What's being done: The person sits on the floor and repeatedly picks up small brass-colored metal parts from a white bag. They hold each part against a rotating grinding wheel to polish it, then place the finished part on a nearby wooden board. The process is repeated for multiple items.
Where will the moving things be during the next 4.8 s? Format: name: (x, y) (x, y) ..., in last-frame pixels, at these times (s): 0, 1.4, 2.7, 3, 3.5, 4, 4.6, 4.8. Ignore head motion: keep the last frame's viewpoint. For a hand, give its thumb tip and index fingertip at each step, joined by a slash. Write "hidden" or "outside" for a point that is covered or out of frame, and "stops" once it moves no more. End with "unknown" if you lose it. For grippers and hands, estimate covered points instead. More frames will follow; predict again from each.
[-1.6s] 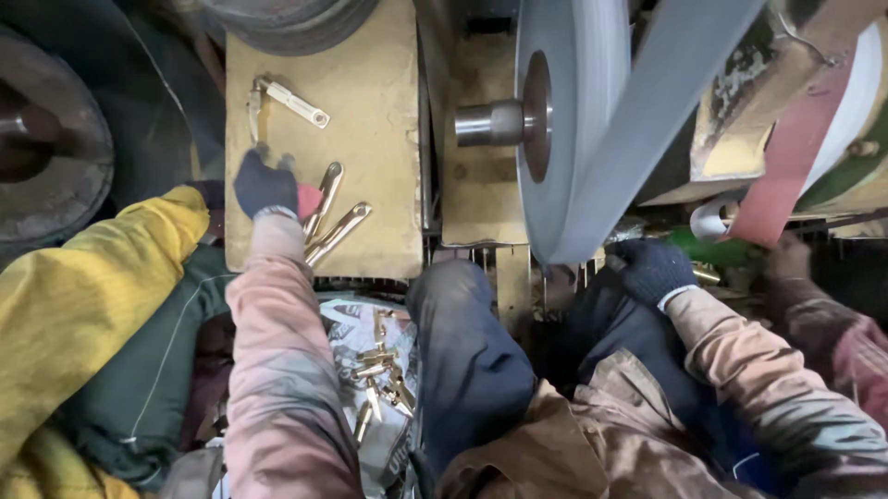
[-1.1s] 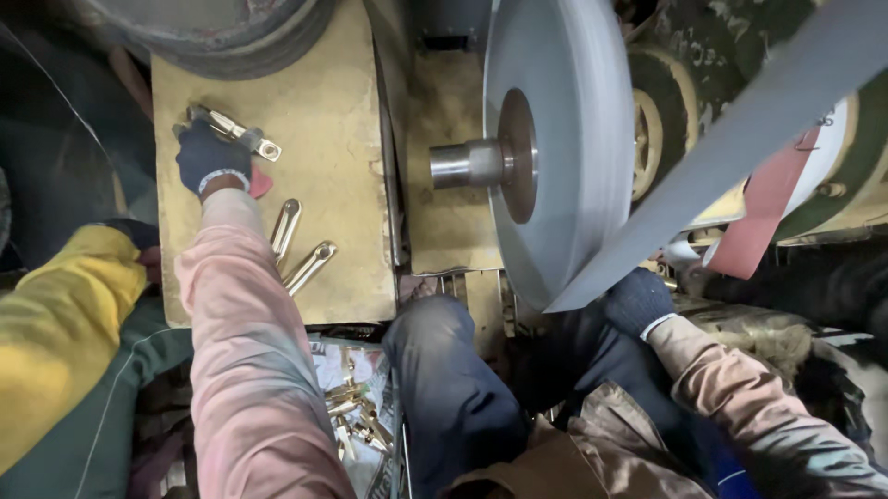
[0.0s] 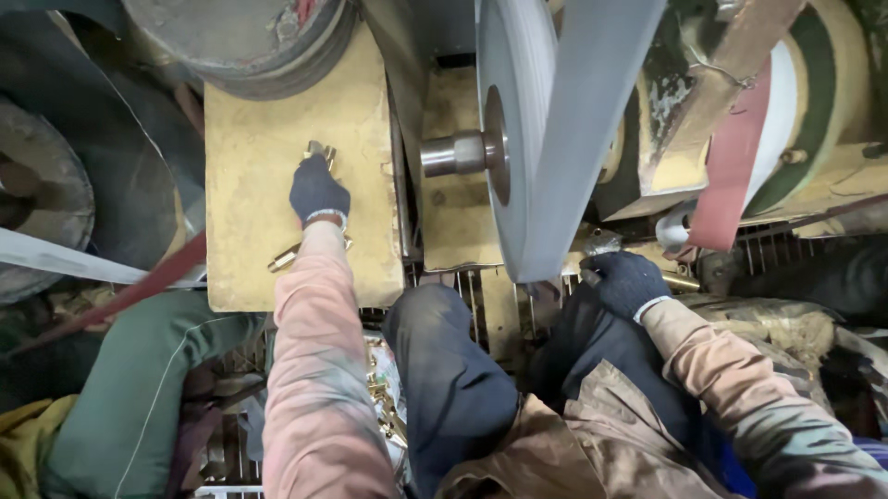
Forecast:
brass faucet spout: (327, 158) (428, 386) (583, 372) (540, 416) (552, 407) (550, 406) (522, 364) (494, 316)
brass faucet spout: (312, 152) (310, 185) stops
left hand: (332, 174)/(323, 146) (429, 381)/(416, 355) (444, 420)/(445, 399) (486, 413)/(484, 388) (478, 423)/(473, 387) (492, 418)/(490, 386) (456, 351)/(469, 342) (447, 335)/(443, 313)
right hand: (584, 275)/(587, 266) (583, 289)/(581, 275) (589, 402)/(576, 379) (563, 445)/(548, 414) (595, 438)/(577, 394) (601, 429)/(568, 370) (565, 367)/(540, 338) (532, 321)/(521, 311)

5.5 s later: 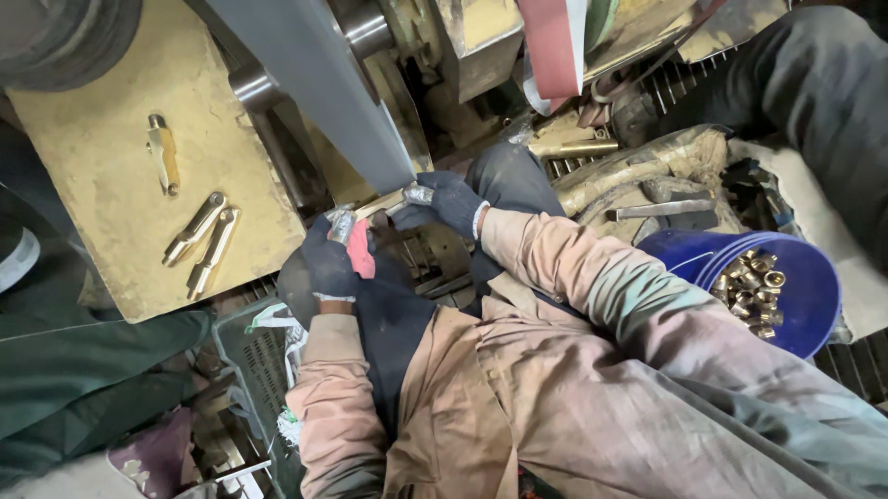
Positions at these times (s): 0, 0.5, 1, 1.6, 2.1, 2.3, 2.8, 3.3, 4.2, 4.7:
brass faucet spout: (380, 205) (389, 202) (413, 233) (418, 188) (414, 186) (416, 186) (429, 205) (484, 248) (433, 194) (426, 183)
left hand: (326, 216)/(343, 213) (367, 217)/(360, 218) (393, 269)/(384, 252) (363, 204)/(389, 206) (394, 207)/(396, 199) (404, 203)/(404, 194) (413, 229)/(409, 215) (419, 291)/(418, 266) (396, 229)/(397, 214) (401, 212)/(408, 204)
right hand: (409, 189)/(397, 194) (412, 182)/(396, 188) (451, 224)/(426, 207) (440, 185)/(428, 167) (427, 193)/(425, 164) (421, 197)/(426, 161) (441, 224)/(445, 181) (470, 243)/(447, 245) (469, 189)/(461, 163) (454, 164)/(445, 160)

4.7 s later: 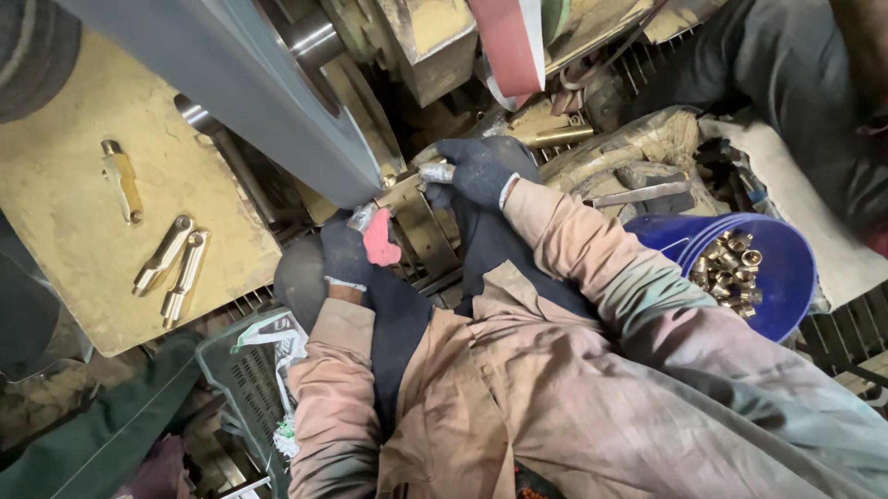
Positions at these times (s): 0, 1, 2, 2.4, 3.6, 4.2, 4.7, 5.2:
brass faucet spout: (398, 187) (404, 229) (366, 206) (364, 210) (425, 275) (381, 198) (384, 185) (414, 247)
left hand: (376, 217)/(383, 209) (381, 251)/(388, 239) (344, 232)/(344, 213) (356, 223)/(348, 217) (368, 299)/(370, 279) (352, 223)/(358, 213) (380, 232)/(372, 219) (368, 264)/(382, 252)
right hand: (423, 166)/(414, 163) (423, 237)/(419, 209) (391, 174)/(382, 180) (386, 179)/(376, 188) (455, 281)/(428, 243) (401, 189)/(394, 176) (393, 176)/(396, 176) (441, 263)/(425, 228)

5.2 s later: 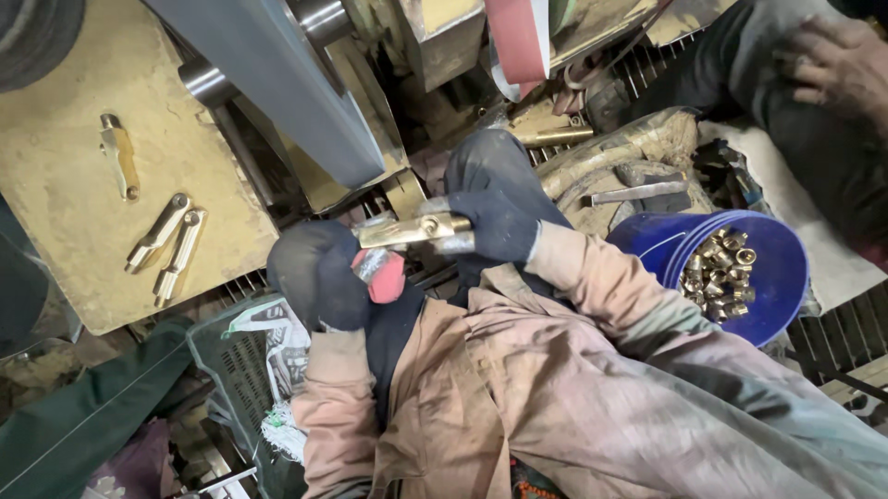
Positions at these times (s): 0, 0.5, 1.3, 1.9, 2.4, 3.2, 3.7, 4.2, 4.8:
brass faucet spout: (413, 230) (414, 185) (392, 177) (390, 177) (388, 171) (390, 173) (437, 230) (437, 256) (380, 182)
left hand: (366, 246)/(381, 235) (407, 224)/(401, 212) (399, 219)/(386, 199) (398, 218)/(386, 200) (398, 216)/(385, 199) (399, 214)/(385, 198) (381, 234)/(404, 229) (377, 270)/(377, 245) (361, 207)/(366, 197)
right hand: (440, 247)/(425, 211) (435, 199)/(430, 170) (407, 174)/(402, 160) (399, 170)/(402, 166) (396, 162)/(397, 165) (397, 163)/(404, 165) (465, 247)/(449, 208) (462, 256)/(439, 230) (404, 165)/(400, 163)

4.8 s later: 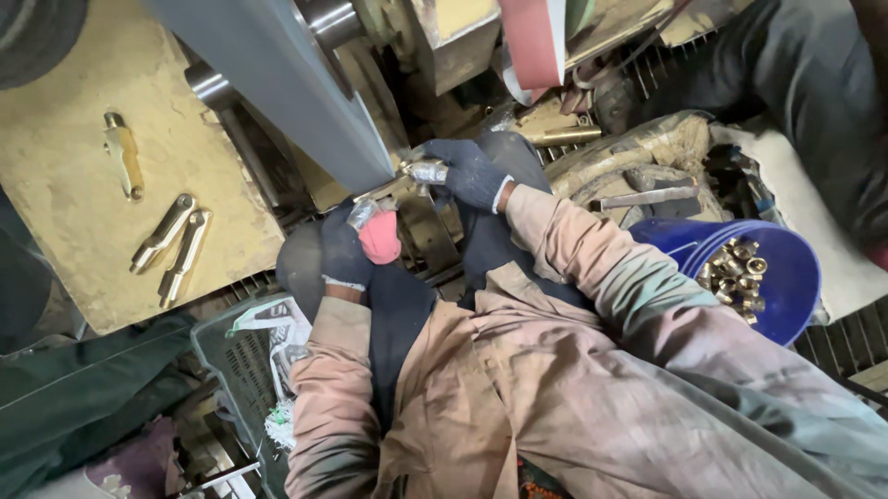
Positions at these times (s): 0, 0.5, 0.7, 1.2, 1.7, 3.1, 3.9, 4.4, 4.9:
brass faucet spout: (388, 186) (397, 208) (404, 218) (397, 210) (397, 213) (350, 387) hidden hidden hidden
brass faucet spout: (124, 155) (124, 155) (124, 155) (124, 155) (124, 155) (124, 155) (124, 155) (118, 148) (154, 221)
left hand: (368, 209)/(374, 200) (368, 222)/(377, 210) (386, 227)/(389, 215) (382, 211)/(381, 201) (384, 210)/(384, 198) (369, 387)/(365, 397) (160, 270)/(151, 260) (126, 179)/(122, 182) (141, 271)/(148, 260)
right hand: (414, 170)/(409, 167) (425, 229)/(425, 205) (428, 255)/(422, 228) (411, 245)/(405, 220) (421, 247)/(412, 230) (418, 251)/(413, 234) (428, 247)/(430, 235) (423, 253)/(420, 240) (419, 247)/(419, 234)

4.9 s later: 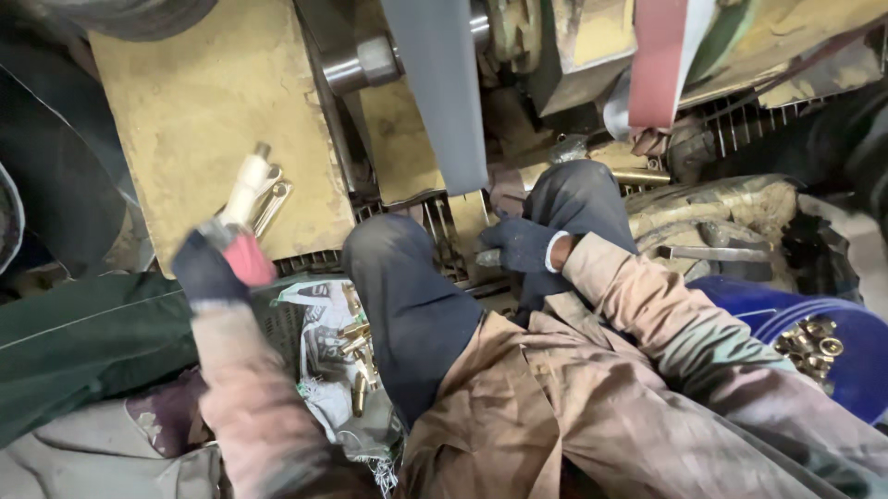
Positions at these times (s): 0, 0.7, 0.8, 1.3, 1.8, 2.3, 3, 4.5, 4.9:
brass faucet spout: (247, 189) (535, 261) (531, 257) (518, 274) (491, 196) (482, 191) (482, 198) (478, 244) (453, 207)
left hand: (226, 231)/(233, 223) (473, 300)/(478, 296) (466, 293)/(477, 282) (457, 291)/(461, 270) (448, 223)/(451, 213) (455, 214)/(453, 208) (455, 224)/(455, 215) (447, 272)/(445, 257) (436, 233)/(436, 226)
right hand: (484, 261)/(484, 248) (515, 303)/(495, 278) (514, 292)/(509, 273) (538, 287)/(525, 253) (511, 199)/(502, 181) (503, 179)/(500, 174) (516, 192)/(504, 179) (512, 266)/(501, 229) (493, 199)/(485, 196)

